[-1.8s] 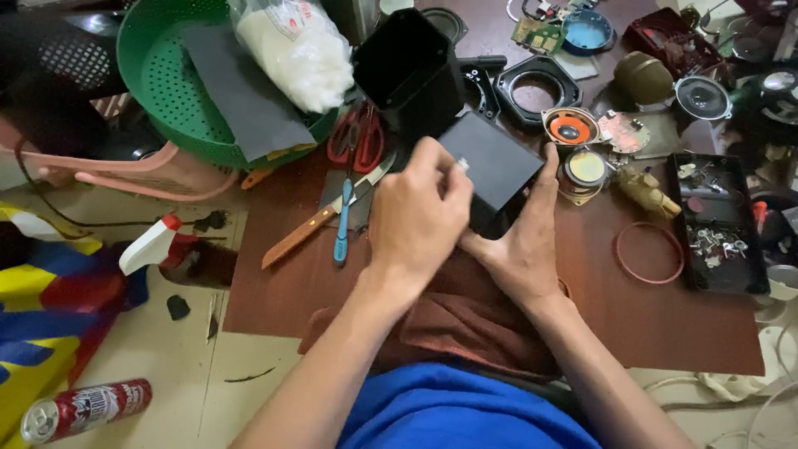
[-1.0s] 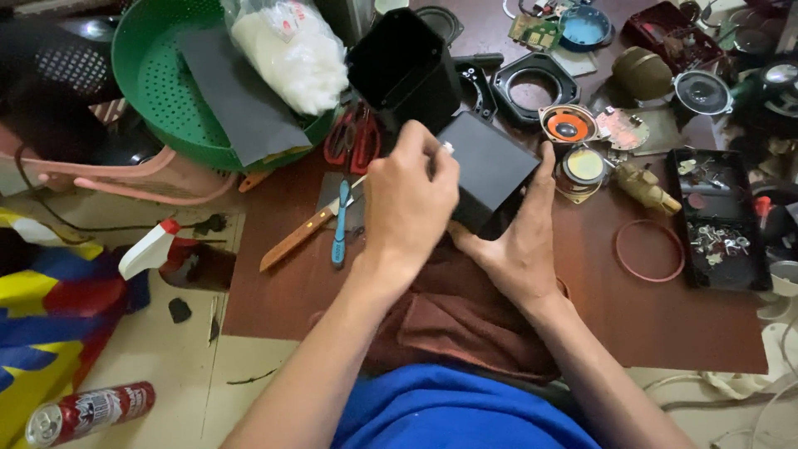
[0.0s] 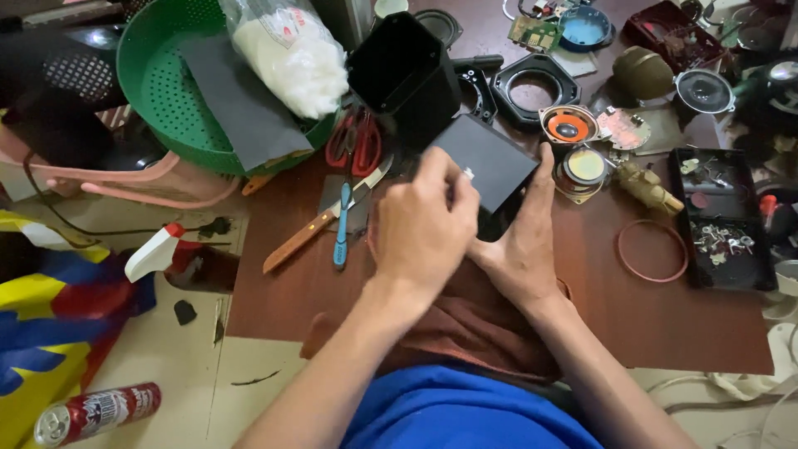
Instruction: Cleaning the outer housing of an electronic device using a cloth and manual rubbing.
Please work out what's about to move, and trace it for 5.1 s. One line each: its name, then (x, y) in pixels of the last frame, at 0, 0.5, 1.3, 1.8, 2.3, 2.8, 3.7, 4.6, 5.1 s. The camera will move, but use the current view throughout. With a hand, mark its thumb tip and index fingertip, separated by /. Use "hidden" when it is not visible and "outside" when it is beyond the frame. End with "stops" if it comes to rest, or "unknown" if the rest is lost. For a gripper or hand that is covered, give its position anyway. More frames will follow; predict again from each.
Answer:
small metal razor blade: (468, 175) (463, 173) (446, 160) (449, 163) (445, 158) (461, 164) (449, 153) (461, 173) (453, 175)
left hand: (466, 183)/(459, 186) (463, 185)/(455, 185) (441, 168)/(438, 173) (446, 170)/(442, 176) (441, 165)/(435, 168) (457, 172)/(450, 175) (446, 161)/(442, 162) (461, 185)/(454, 185) (450, 181)/(444, 185)
right hand: (448, 233)/(551, 139) (447, 234)/(548, 145) (522, 209)/(507, 223) (461, 222)/(536, 123) (450, 228)/(542, 147) (448, 227)/(545, 145) (447, 226)/(543, 145) (451, 224)/(543, 144) (455, 229)/(541, 146)

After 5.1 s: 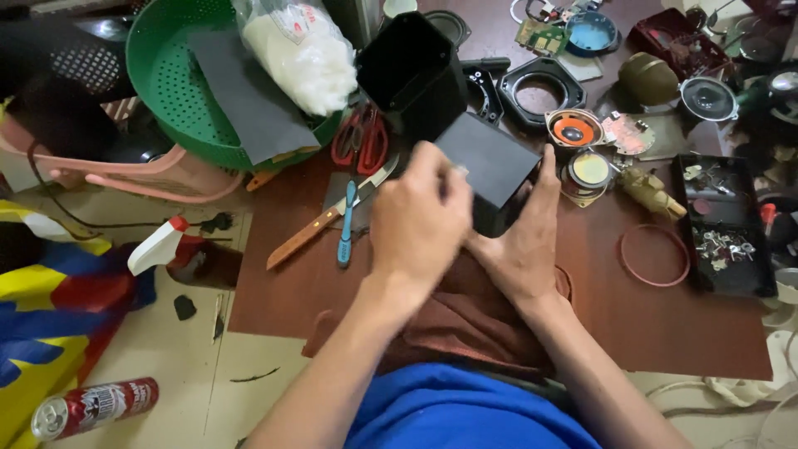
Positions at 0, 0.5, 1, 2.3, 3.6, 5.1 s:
small metal razor blade: (460, 171) (426, 159) (449, 166) (437, 141) (491, 184) (428, 187)
left hand: (458, 177)/(451, 180) (429, 174)/(421, 172) (446, 172)/(439, 175) (434, 152)/(430, 156) (491, 191)/(485, 197) (426, 194)/(430, 203)
right hand: (460, 226)/(548, 144) (452, 225)/(455, 178) (476, 216)/(551, 123) (452, 224)/(551, 124) (479, 207)/(534, 147) (485, 229)/(549, 126)

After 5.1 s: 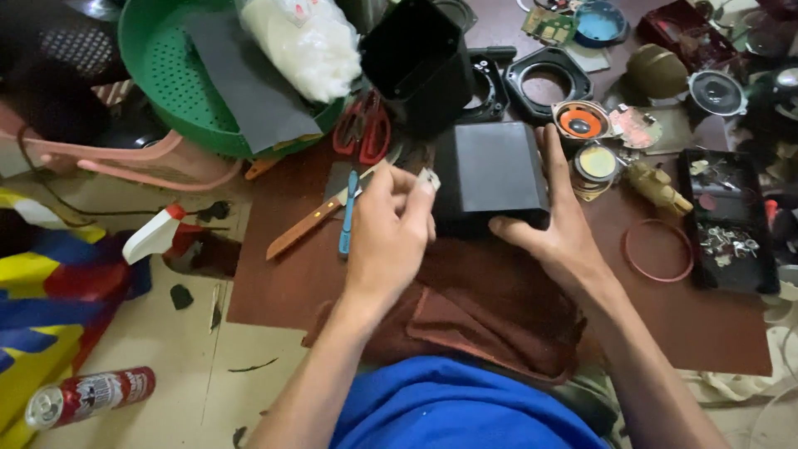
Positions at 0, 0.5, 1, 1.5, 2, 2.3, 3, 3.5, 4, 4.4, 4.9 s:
black plastic speaker housing: (493, 176) (497, 167) stops
small metal razor blade: (429, 180) (431, 174) (438, 165) (444, 168) (445, 166) (448, 163) stops
left hand: (427, 187)/(430, 196) (429, 183)/(432, 192) (440, 175)/(433, 179) (448, 180)/(439, 188) (444, 178)/(439, 186) (450, 176)/(441, 185) (454, 171)/(443, 179) (451, 175)/(443, 184) (450, 178)/(439, 185) (455, 180)/(445, 188) (457, 178)/(446, 186)
right hand: (485, 223)/(551, 118) (477, 208)/(553, 142) (476, 201)/(557, 134) (479, 202)/(557, 136) (479, 200)/(557, 133) (478, 199)/(558, 133) (483, 203)/(557, 132) (482, 202)/(557, 131) (475, 199)/(558, 133) (481, 203)/(555, 133) (484, 201)/(559, 131)

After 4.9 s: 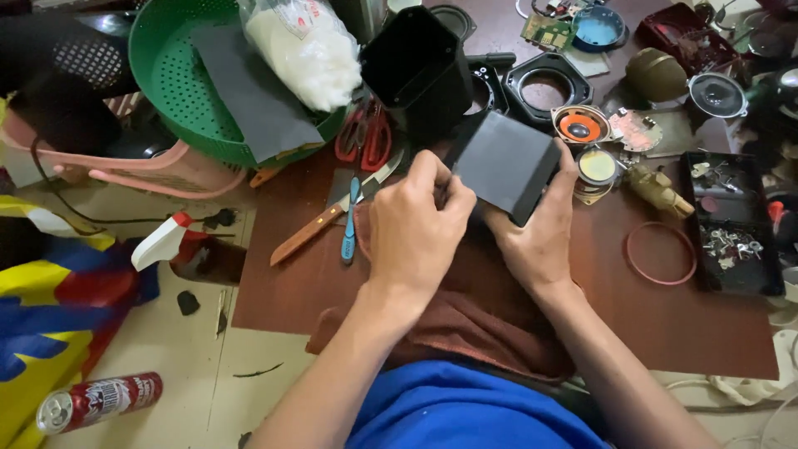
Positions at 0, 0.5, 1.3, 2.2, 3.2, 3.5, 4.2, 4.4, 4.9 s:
left hand: (457, 183)/(446, 192) (455, 182)/(442, 190) (458, 183)/(448, 190) (463, 184)/(452, 190) (471, 187)/(459, 193) (481, 198)/(473, 204) (468, 189)/(458, 193) (463, 184)/(452, 189) (465, 189)/(456, 197)

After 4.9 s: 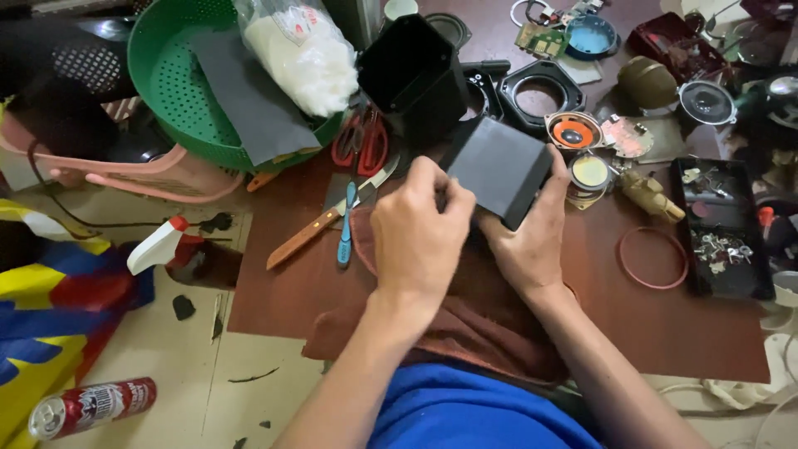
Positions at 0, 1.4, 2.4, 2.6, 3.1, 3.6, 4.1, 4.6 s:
left hand: (464, 191)/(455, 198) (496, 211)/(489, 213) (497, 205)/(484, 210) (496, 210)/(488, 212) (498, 210)/(487, 211) (499, 211)/(489, 212) (477, 190)/(465, 195) (486, 193)/(475, 200)

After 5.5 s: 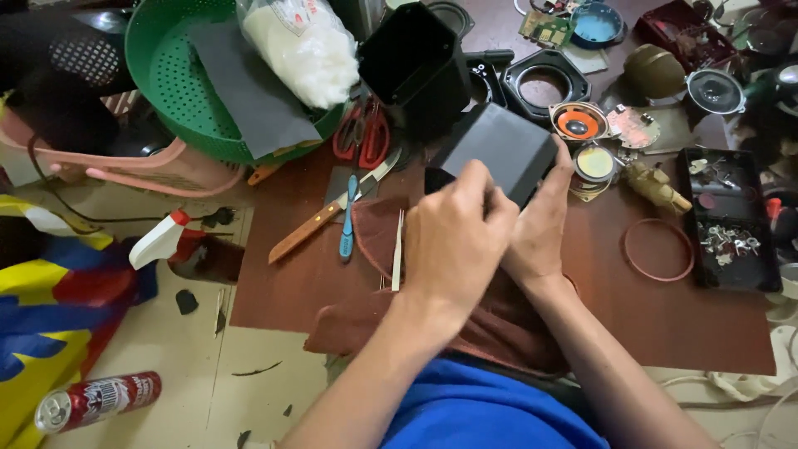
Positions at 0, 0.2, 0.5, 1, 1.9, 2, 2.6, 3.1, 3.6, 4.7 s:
black plastic speaker housing: (494, 158) (493, 159) (492, 160) (493, 161) (495, 162) (495, 164) (485, 171) (478, 169) stops
small metal razor blade: hidden hidden hidden hidden (439, 161) (431, 164) (457, 169) (480, 186) hidden hidden
left hand: (498, 194)/(486, 199) (496, 198)/(487, 201) (500, 199)/(491, 207) (496, 195)/(483, 203) (436, 174)/(435, 180) (430, 177)/(430, 186) (459, 178)/(456, 190) (484, 196)/(474, 202) (485, 205)/(476, 207) (480, 201)/(474, 203)
right hand: (486, 194)/(553, 135) (487, 196)/(554, 138) (493, 201)/(556, 138) (484, 196)/(554, 137) (493, 209)/(544, 121) (507, 206)/(533, 118) (471, 235)/(572, 145) (454, 234)/(560, 151) (457, 236)/(550, 147) (461, 228)/(552, 145)

